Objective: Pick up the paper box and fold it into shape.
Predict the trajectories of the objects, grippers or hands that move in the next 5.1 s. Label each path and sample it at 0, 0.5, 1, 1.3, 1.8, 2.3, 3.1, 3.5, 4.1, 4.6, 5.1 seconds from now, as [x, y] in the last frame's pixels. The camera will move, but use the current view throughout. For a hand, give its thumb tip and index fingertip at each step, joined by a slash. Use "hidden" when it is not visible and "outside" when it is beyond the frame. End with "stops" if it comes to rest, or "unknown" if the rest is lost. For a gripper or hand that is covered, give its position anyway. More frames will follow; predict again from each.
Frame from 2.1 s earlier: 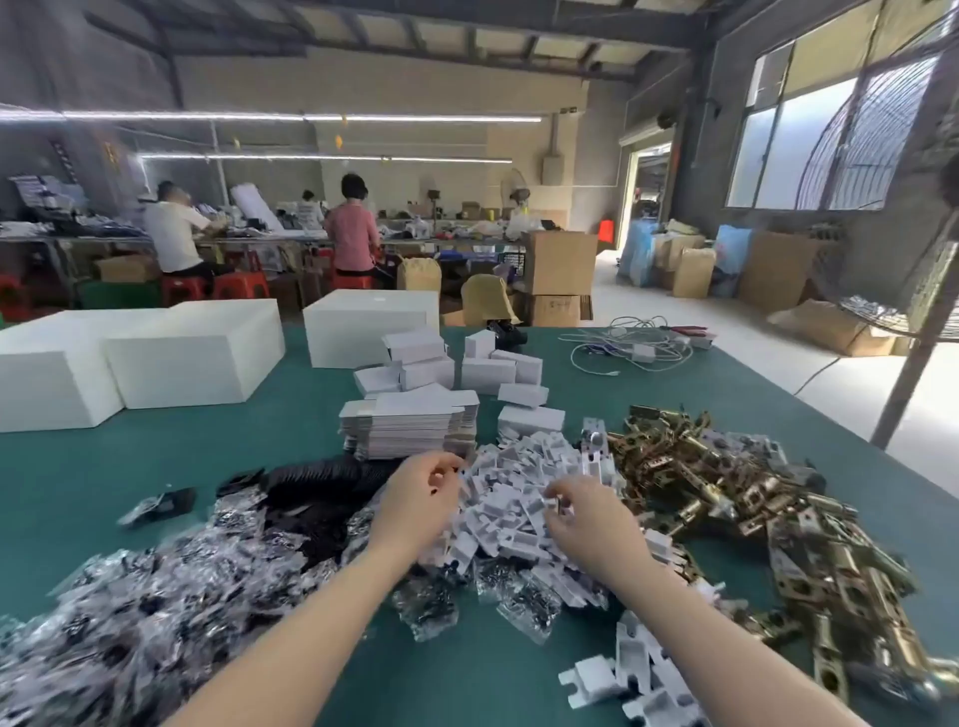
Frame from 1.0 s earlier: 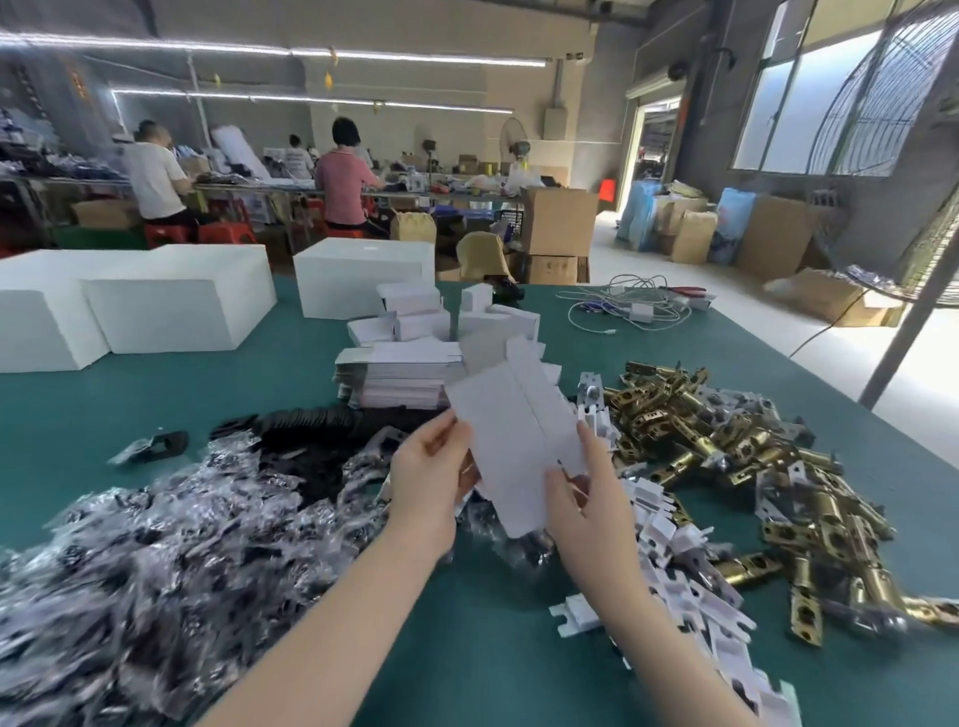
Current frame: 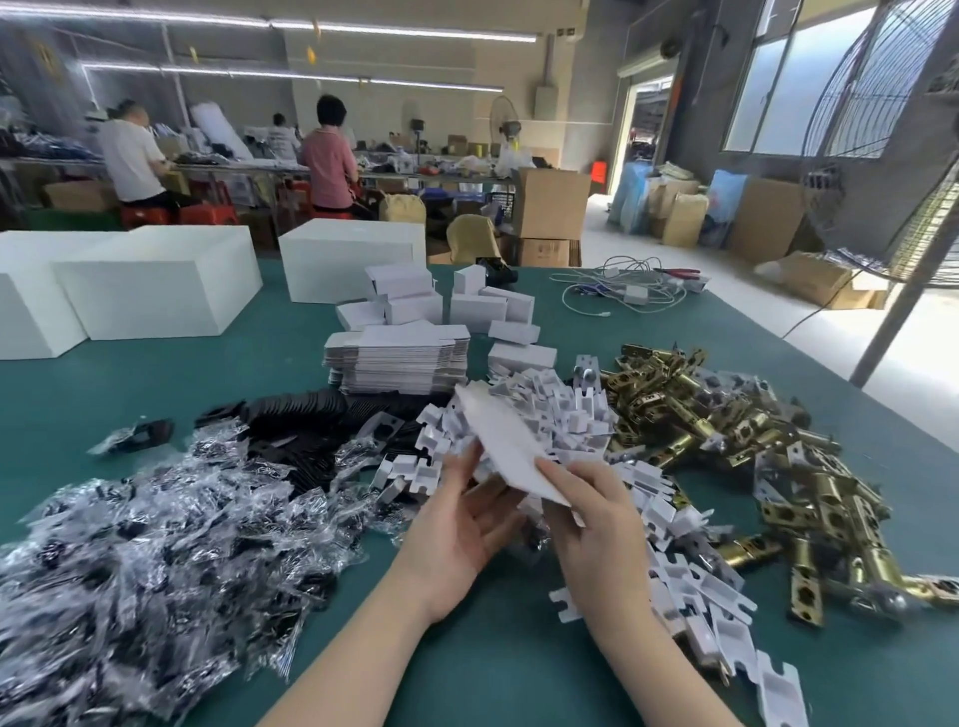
white paper box: [509, 444] [491, 441] [506, 445] [505, 438] [486, 445] [483, 444] [498, 463] [505, 474] [502, 499] [506, 495] [516, 474]
left hand: [468, 450]/[492, 433] [488, 482]/[475, 457] [494, 488]/[490, 459] [516, 513]/[496, 445] [476, 489]/[471, 447] [461, 497]/[466, 445] [465, 462]/[464, 438] [489, 494]/[491, 462] [475, 473]/[487, 482] [473, 468]/[481, 484] [514, 498]/[473, 434]
right hand: [539, 494]/[528, 465] [552, 480]/[576, 446] [539, 502]/[565, 443] [535, 498]/[566, 440] [516, 497]/[536, 456] [522, 500]/[525, 451] [536, 494]/[528, 452] [535, 465]/[516, 478] [537, 468]/[540, 511] [538, 472]/[551, 524] [561, 462]/[550, 446]

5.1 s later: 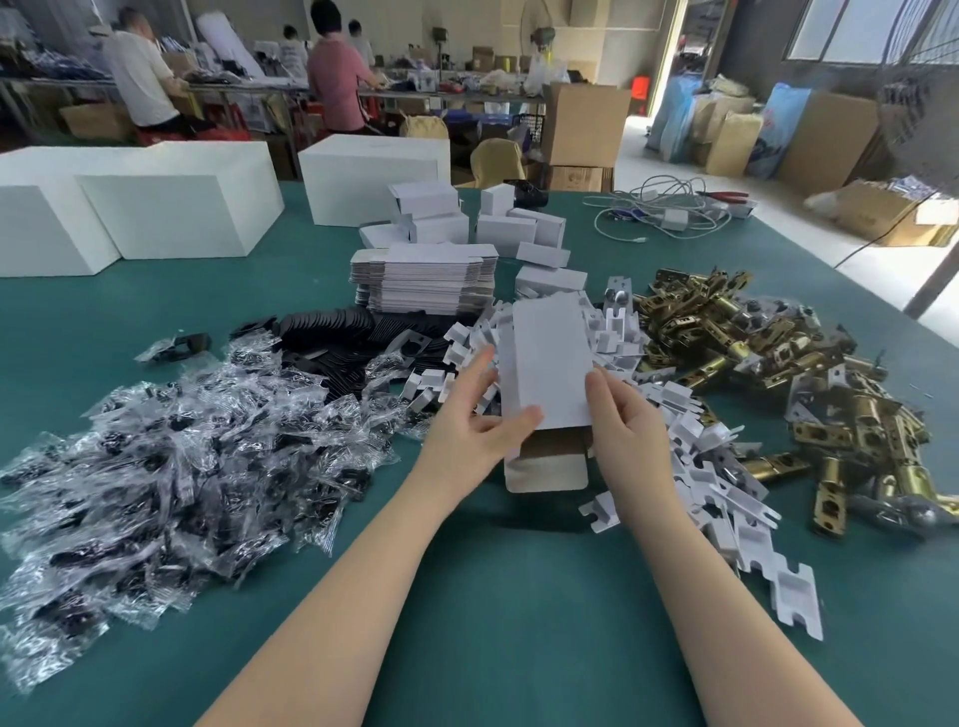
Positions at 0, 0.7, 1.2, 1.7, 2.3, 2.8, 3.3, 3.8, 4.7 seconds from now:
white paper box: [547, 378] [540, 393] [537, 401] [508, 381] [525, 377] [537, 375] [552, 381] [543, 383] [537, 347]
left hand: [542, 403]/[502, 342] [506, 392]/[521, 366] [527, 423]/[513, 396] [498, 387]/[491, 371] [506, 377]/[518, 377] [525, 390]/[528, 364] [529, 397]/[530, 360] [524, 387]/[533, 382] [526, 403]/[501, 351]
right hand: [591, 372]/[579, 359] [581, 380]/[560, 358] [551, 419]/[558, 394] [546, 420]/[535, 385] [548, 401]/[551, 398] [560, 390]/[555, 380] [570, 382]/[573, 367] [560, 385]/[559, 387] [567, 391]/[581, 370]

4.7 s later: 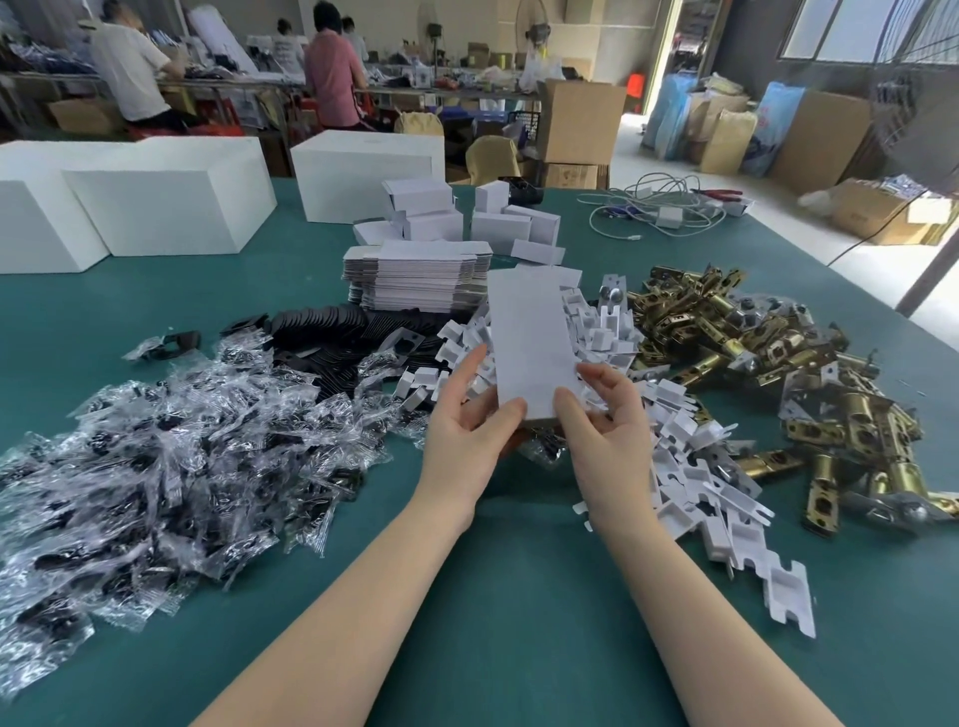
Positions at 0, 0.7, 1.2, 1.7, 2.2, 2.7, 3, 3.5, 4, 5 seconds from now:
white paper box: [530, 345] [523, 364] [522, 364] [521, 360] [517, 356] [520, 359] [523, 360] [530, 378] [529, 383] [528, 338]
left hand: [520, 402]/[494, 349] [512, 416]/[509, 366] [513, 407]/[512, 368] [517, 407]/[514, 371] [517, 413]/[509, 369] [517, 398]/[512, 369] [528, 417]/[511, 364] [520, 406]/[520, 381] [516, 403]/[518, 392] [516, 411]/[485, 347]
right hand: [561, 390]/[575, 368] [554, 397]/[561, 360] [551, 397]/[557, 359] [553, 396]/[559, 362] [546, 401]/[555, 363] [546, 395]/[545, 366] [549, 389]/[546, 364] [553, 391]/[552, 382] [543, 401]/[544, 395] [534, 410]/[558, 357]

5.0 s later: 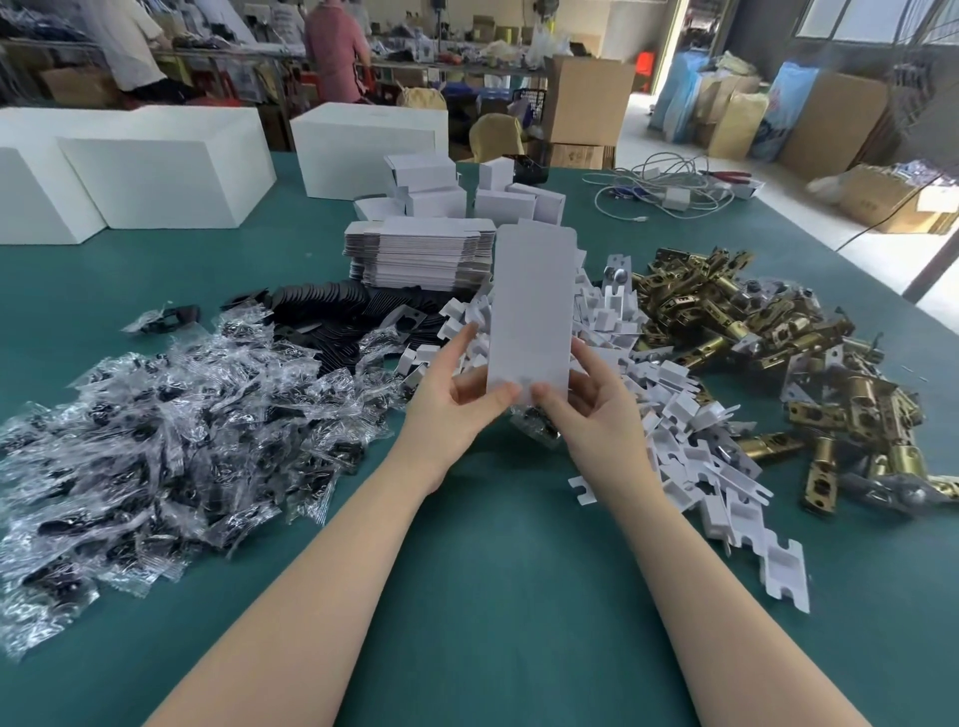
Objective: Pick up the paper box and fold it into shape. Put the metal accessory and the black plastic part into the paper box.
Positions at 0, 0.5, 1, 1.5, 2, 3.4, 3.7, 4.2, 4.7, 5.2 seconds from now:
white paper box: [532, 315] [485, 351] [505, 374] [510, 385] [511, 386] [518, 388] [518, 390] [512, 390] [517, 387] [523, 364]
brass door latch: [820, 477] [820, 477] [820, 477] [820, 477] [830, 489] [575, 272] [545, 309] hidden hidden hidden
left hand: [519, 388]/[489, 324] [542, 390]/[491, 330] [511, 376]/[499, 346] [522, 389]/[498, 353] [519, 389]/[500, 356] [526, 402]/[505, 357] [531, 394]/[511, 352] [525, 396]/[505, 358] [525, 404]/[502, 358] [534, 430]/[516, 366]
right hand: [537, 387]/[562, 334] [484, 423]/[501, 383] [505, 408]/[533, 349] [815, 452]/[763, 441] [818, 521]/[800, 472] [638, 219]/[630, 211] [567, 257]/[558, 246] [500, 353]/[510, 344] [535, 408]/[560, 336] [519, 423]/[528, 363]

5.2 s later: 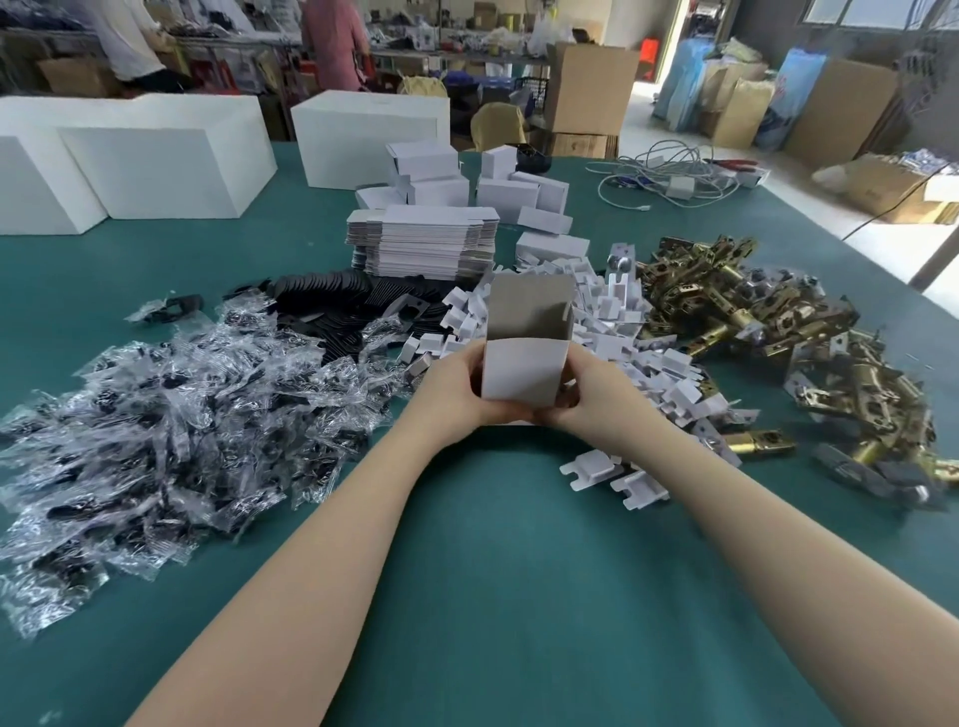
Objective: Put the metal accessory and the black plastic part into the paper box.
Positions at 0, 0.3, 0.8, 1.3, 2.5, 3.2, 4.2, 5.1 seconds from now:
white plastic insert: [590, 469] [590, 469] [582, 427] [559, 305] hidden hidden hidden hidden
black plastic plate: hidden hidden hidden hidden hidden [307, 320] [420, 222] [534, 307]
left hand: [537, 417]/[519, 354] [531, 407]/[519, 341] [514, 391]/[502, 344] [514, 390]/[502, 344] [323, 325]/[320, 305] [313, 325]/[299, 315] [434, 193]/[433, 194] [538, 290]/[564, 295]
right hand: [523, 411]/[531, 351] [551, 413]/[546, 355] [577, 432]/[553, 411] [545, 306]/[523, 275] [505, 374]/[538, 334] [507, 376]/[529, 339] stops

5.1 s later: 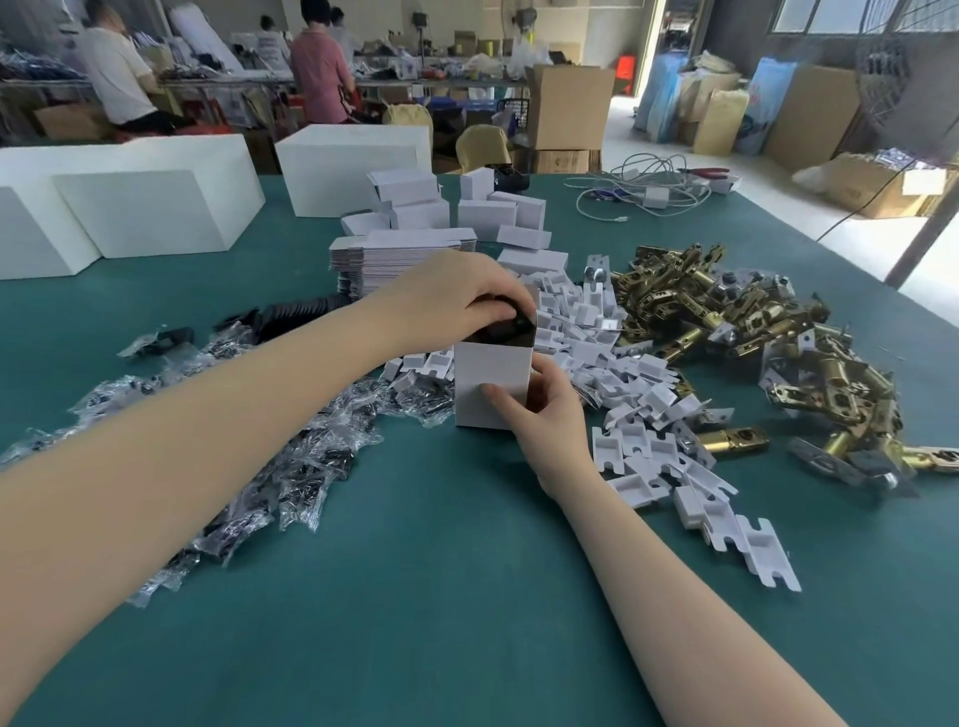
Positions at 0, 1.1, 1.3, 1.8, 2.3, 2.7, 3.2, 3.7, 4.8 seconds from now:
small clear bag of screws: hidden hidden hidden hidden hidden hidden hidden [326, 401] [473, 289]
left hand: [507, 305]/[534, 308] [515, 310]/[527, 304] [521, 299]/[530, 295] [525, 310]/[537, 302] [520, 305]/[534, 299] [521, 301]/[536, 293] [524, 306]/[521, 312] [342, 385]/[335, 370] [475, 303]/[487, 281]
right hand: [486, 385]/[508, 354] [497, 370]/[512, 346] [496, 369]/[506, 344] [499, 367]/[509, 338] [495, 368]/[505, 341] [496, 366]/[499, 344] [495, 367]/[499, 351] [494, 380]/[508, 350] [494, 378]/[506, 348]

